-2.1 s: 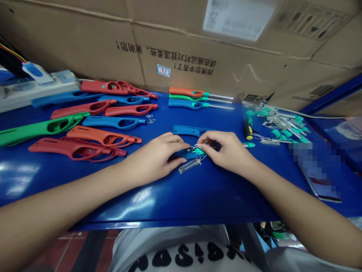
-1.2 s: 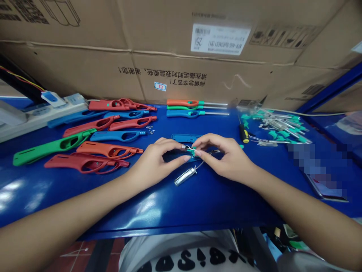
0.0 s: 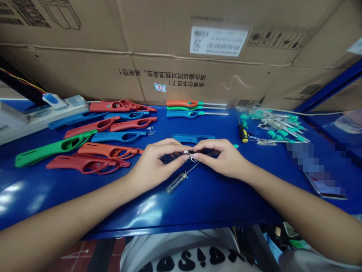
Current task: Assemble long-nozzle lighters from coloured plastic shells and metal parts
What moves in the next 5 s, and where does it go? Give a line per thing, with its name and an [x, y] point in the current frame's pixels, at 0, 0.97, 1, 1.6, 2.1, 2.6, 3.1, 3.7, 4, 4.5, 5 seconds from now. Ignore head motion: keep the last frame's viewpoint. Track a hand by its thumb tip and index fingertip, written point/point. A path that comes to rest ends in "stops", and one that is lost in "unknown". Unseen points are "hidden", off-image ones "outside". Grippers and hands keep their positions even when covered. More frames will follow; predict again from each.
clear gas tank with thin tube: [176, 183] [185, 180] [185, 180] [180, 182] [173, 191] [170, 192] [170, 193] [169, 194] [172, 198] [175, 195] [177, 189]
metal nozzle tube with green tip: [215, 153] [220, 153] [220, 153] [219, 152] [221, 161] hidden hidden [217, 170] [219, 173] [219, 173] [216, 162]
small black igniter with white wires: [189, 153] [193, 148] [192, 149] [192, 147] [191, 152] [189, 154] [189, 155] [191, 152] [191, 152] [187, 151] [179, 142]
blue shell half with green trigger: [178, 156] [186, 157] [186, 157] [185, 159] [194, 155] stops
left hand: [189, 157]/[196, 152] [181, 143]/[180, 144] [181, 145]/[181, 144] [189, 166]/[192, 160] [190, 157]/[190, 161] [192, 158]/[185, 170] [193, 162]/[185, 172] [191, 166]/[194, 149] [191, 164]/[200, 148] [190, 159]/[192, 156] [187, 146]/[182, 148]
right hand: [192, 156]/[189, 155] [198, 151]/[197, 155] [198, 151]/[196, 154] [196, 152]/[196, 153] [195, 158]/[195, 159] [198, 157]/[197, 156] [198, 158]/[199, 161] [194, 155]/[197, 156] [194, 155]/[198, 161] [195, 153]/[194, 166] [195, 166]/[197, 149]

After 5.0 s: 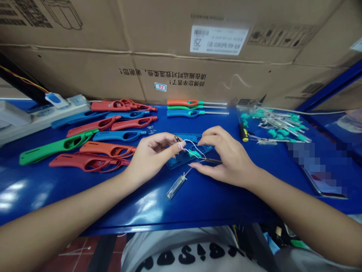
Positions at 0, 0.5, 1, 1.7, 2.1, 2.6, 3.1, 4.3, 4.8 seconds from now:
clear gas tank with thin tube: [176, 187] [179, 186] [189, 177] [176, 184] [179, 176] [175, 173] [175, 173] [175, 173] hidden
metal nozzle tube with green tip: [215, 161] [219, 158] [232, 141] [233, 138] [234, 139] [225, 148] [219, 156] [217, 160] [217, 167]
small black igniter with white wires: [179, 141] [180, 145] [191, 142] [190, 142] [190, 136] [182, 144] [184, 145] [191, 153] [191, 162]
blue shell half with green trigger: [186, 156] [186, 156] [186, 156] [186, 156] [186, 156] [186, 156] [186, 156] [186, 156] [196, 150]
left hand: [186, 145]/[182, 147] [190, 152]/[188, 141] [193, 170]/[196, 143] [194, 183]/[193, 148] [188, 182]/[200, 165] [187, 150]/[189, 141] [183, 144]/[186, 135] [192, 159]/[195, 148] [190, 167]/[204, 157]
right hand: [195, 164]/[196, 148] [195, 161]/[205, 169] [203, 142]/[214, 149] [207, 134]/[217, 143] [208, 132]/[213, 142] [202, 144]/[208, 155] [199, 159]/[200, 153] [199, 159]/[200, 161] [195, 170]/[197, 176]

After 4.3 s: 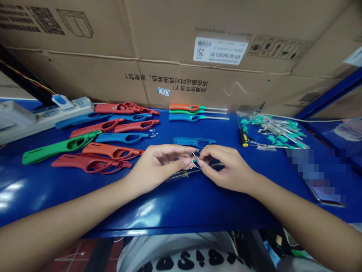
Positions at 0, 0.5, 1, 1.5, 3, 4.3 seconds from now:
metal nozzle tube with green tip: [218, 165] [218, 172] [219, 177] [220, 173] [217, 178] [219, 175]
small black igniter with white wires: [192, 157] [193, 166] [194, 170] [192, 162] [194, 165] [196, 169]
blue shell half with green trigger: [195, 161] [198, 154] [195, 156] stops
left hand: [193, 162]/[197, 152] [192, 170]/[205, 161] [193, 175]/[203, 171] [193, 165]/[195, 166] [195, 170]/[194, 167] [199, 175]/[198, 176]
right hand: [200, 163]/[201, 165] [196, 174]/[198, 180] [196, 179]/[200, 185] [199, 174]/[200, 183] [196, 181]/[201, 190] [199, 170]/[202, 175]

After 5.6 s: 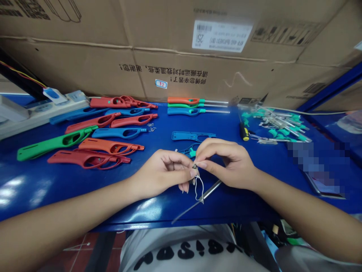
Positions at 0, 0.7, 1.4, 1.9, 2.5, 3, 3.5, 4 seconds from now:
metal nozzle tube with green tip: [215, 187] [216, 192] [215, 186] [216, 185] [221, 190] [222, 194] [225, 196] [227, 188]
small black igniter with white wires: [195, 167] [195, 167] [192, 162] [194, 162] [196, 171] [194, 174] [196, 177] [195, 166]
left hand: [200, 175]/[198, 176] [201, 173]/[195, 174] [198, 167]/[195, 166] [200, 166]/[199, 168] [203, 175]/[201, 177] [204, 182]/[201, 184] [204, 186]/[202, 187] [200, 171]/[200, 173]
right hand: [198, 165]/[197, 167] [199, 172]/[201, 171] [198, 165]/[199, 167] [198, 163]/[200, 164] [200, 171]/[202, 174] [201, 176]/[206, 182] [198, 178]/[205, 184] [197, 166]/[196, 163]

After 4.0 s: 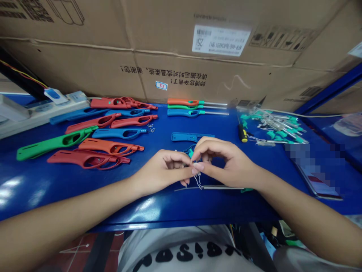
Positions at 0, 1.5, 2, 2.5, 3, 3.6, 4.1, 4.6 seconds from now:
metal nozzle tube with green tip: [225, 188] [225, 187] [218, 192] [218, 192] [219, 192] [216, 183] stops
small black igniter with white wires: [194, 167] [197, 161] [195, 159] [196, 161] [195, 165] [196, 171] [197, 166] [195, 164]
left hand: [200, 172]/[199, 173] [199, 166]/[202, 163] [198, 164]/[201, 161] [199, 164]/[202, 163] [199, 168]/[204, 165] [199, 172]/[200, 173] [200, 167]/[203, 167] [198, 166]/[199, 161]
right hand: [196, 166]/[195, 164] [199, 161]/[201, 161] [197, 159]/[199, 157] [197, 159]/[197, 154] [197, 165]/[195, 164] [198, 170]/[196, 168] [199, 166]/[197, 163] [198, 162]/[197, 162]

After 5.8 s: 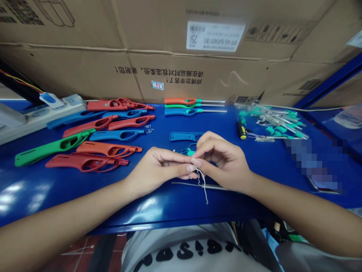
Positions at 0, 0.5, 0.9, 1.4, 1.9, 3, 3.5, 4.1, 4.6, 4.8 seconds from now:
small black igniter with white wires: [193, 164] [193, 164] [192, 162] [191, 156] [190, 156] [190, 160] [192, 163] stops
left hand: [197, 170]/[199, 162] [197, 170]/[198, 163] [195, 168]/[198, 160] [192, 162]/[193, 155] [190, 160]/[190, 153] [191, 160]/[189, 153] [193, 164]/[191, 156] [195, 166]/[193, 159] [196, 169]/[193, 162] [195, 169]/[192, 163]
right hand: [194, 164]/[196, 162] [194, 165]/[195, 162] [194, 163]/[196, 160] [194, 153]/[191, 146] [190, 170]/[194, 172] [194, 165]/[195, 172] [196, 164]/[195, 172] [197, 168]/[196, 176] [199, 171]/[199, 180] [199, 172]/[197, 181]

